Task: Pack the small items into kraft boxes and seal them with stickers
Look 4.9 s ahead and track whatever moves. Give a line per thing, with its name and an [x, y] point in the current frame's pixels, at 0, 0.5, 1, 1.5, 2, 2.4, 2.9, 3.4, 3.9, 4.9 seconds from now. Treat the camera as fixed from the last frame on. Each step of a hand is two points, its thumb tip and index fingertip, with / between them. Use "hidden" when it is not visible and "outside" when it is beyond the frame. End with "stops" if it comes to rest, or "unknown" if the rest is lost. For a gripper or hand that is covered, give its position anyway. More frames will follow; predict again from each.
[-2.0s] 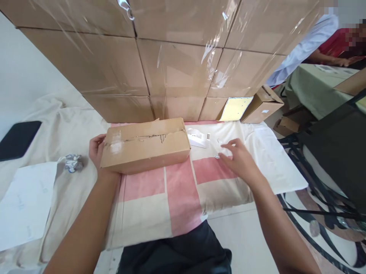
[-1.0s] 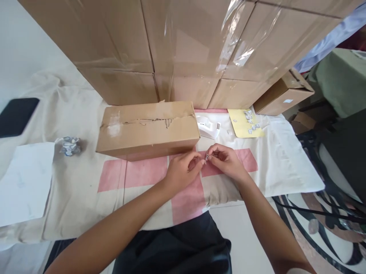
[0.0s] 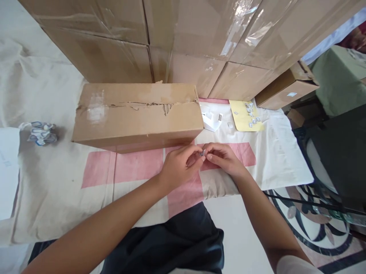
kraft box with torn taped seam: [139, 116] [139, 116] [139, 116] [139, 116] [139, 116] [139, 116] [139, 116] [139, 116] [149, 116] [147, 117]
small white sticker: [204, 152] [202, 153] [201, 154] [201, 155] [207, 153] [210, 140] [225, 131] [240, 124] [260, 114] [200, 122]
small sticker backing scrap: hidden hidden hidden hidden [200, 154] [200, 154] [207, 150] [212, 156] [217, 161] [217, 161]
left hand: [202, 158]/[202, 155] [199, 154]/[200, 158] [200, 153]/[200, 159] [199, 152]/[197, 161] [197, 151]/[197, 158] [198, 151]/[199, 158] [203, 155]/[208, 151] [238, 151]/[240, 147] [130, 112]/[113, 83] [129, 109]/[118, 87]
right hand: [206, 155]/[205, 158] [205, 155]/[206, 153] [206, 155]/[205, 159] [207, 158]/[203, 162] [209, 155]/[209, 157] [217, 145]/[209, 145] [231, 137]/[225, 129] [252, 126]/[248, 127] [254, 118]/[252, 121] [196, 129]/[193, 128]

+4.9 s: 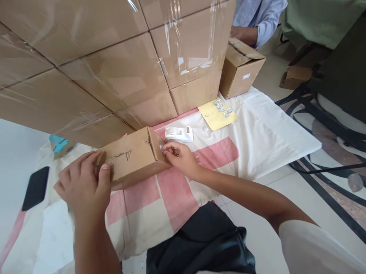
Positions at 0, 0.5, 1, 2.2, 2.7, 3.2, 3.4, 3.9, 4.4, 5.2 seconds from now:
kraft box with torn taped seam: [129, 158] [130, 159] [131, 160] [302, 172] [253, 75] [248, 78] stops
kraft box with ragged flaps: hidden hidden hidden hidden hidden [20, 126] [20, 126] [49, 110] outside [129, 178]
blue snack bag: [59, 145] [59, 145] [59, 145] [59, 145] [59, 145] [59, 145] [59, 145] [49, 140] outside [139, 213]
small white sticker: [162, 147] [161, 147] hidden hidden hidden [256, 90] stops
right hand: [165, 151]/[163, 151] [168, 158]/[158, 144] [169, 160]/[159, 144] [339, 205]/outside [246, 93]/[293, 74] [183, 102]/[205, 68] [73, 145]/[66, 132] [32, 130]/[40, 117] outside [159, 192]/[142, 180]

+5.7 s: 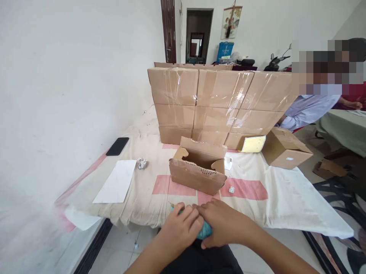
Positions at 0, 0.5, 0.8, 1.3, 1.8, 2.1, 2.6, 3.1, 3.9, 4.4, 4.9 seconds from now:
kraft box with ragged flaps: [198, 169] [198, 169] [205, 175] [199, 171] stops
blue snack bag: [202, 227] [281, 156] [207, 141] [200, 150] [191, 171] [191, 174] [185, 172] [185, 172] hidden hidden hidden
left hand: [199, 224]/[200, 220] [175, 151]/[177, 142] [193, 168]/[191, 164] [184, 160]/[186, 155] [172, 158]/[171, 152] [170, 161]/[172, 153] [167, 160]/[167, 155] [175, 156]/[173, 143] [178, 158]/[178, 165] [183, 166]/[185, 167] [181, 166]/[182, 169]
right hand: [202, 244]/[198, 220] [259, 170]/[247, 161] [210, 150]/[211, 149] [209, 160]/[207, 160] [203, 177]/[202, 177] [202, 180]/[204, 175] [200, 173]/[198, 170] [224, 158]/[229, 150] [227, 177]/[230, 159] [223, 173]/[225, 160] [233, 150]/[232, 151]

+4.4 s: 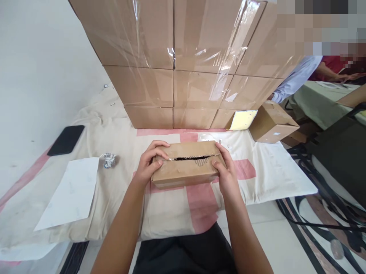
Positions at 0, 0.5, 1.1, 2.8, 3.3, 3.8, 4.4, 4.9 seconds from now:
white tape dispenser: [210, 139] [210, 139] [210, 139] [210, 139] [210, 139] [214, 147] [217, 149] [217, 149]
right hand: [216, 161]/[216, 144] [224, 130]/[222, 131] [218, 142]/[221, 148] [221, 145]/[230, 150] [224, 146]/[230, 144] [222, 150]/[225, 145] [224, 151]/[230, 149] [224, 152]/[230, 150]

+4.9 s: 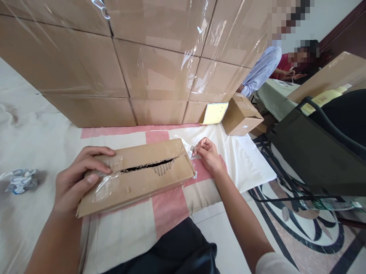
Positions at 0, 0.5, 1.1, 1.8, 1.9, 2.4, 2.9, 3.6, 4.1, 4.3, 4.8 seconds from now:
left hand: [100, 171]/[109, 173] [99, 171]/[108, 174] [99, 171]/[109, 173] [96, 174]/[108, 173] [96, 173]/[108, 173] [99, 175]/[109, 173] [96, 176]/[108, 174] [91, 175]/[104, 171] [96, 171]/[108, 172] [94, 172]/[105, 171] [99, 171]/[109, 173]
right hand: [196, 149]/[202, 147] [193, 147]/[202, 146] [200, 147]/[198, 145] [196, 148]/[195, 144] [197, 148]/[197, 145] [195, 151]/[197, 147] [195, 151]/[199, 151] [197, 143]/[198, 154] stops

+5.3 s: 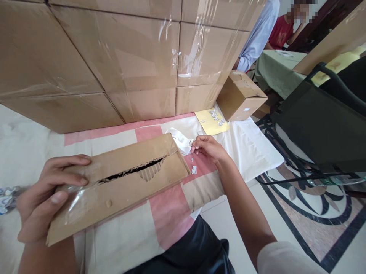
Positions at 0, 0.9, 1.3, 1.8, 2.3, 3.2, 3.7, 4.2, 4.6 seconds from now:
right hand: [192, 145]/[198, 149] [191, 144]/[200, 149] [192, 145]/[201, 149] [194, 138]/[200, 146] [197, 135]/[200, 142] [191, 137]/[204, 147] [197, 137]/[194, 150] [196, 138]/[197, 150] [191, 137]/[205, 146]

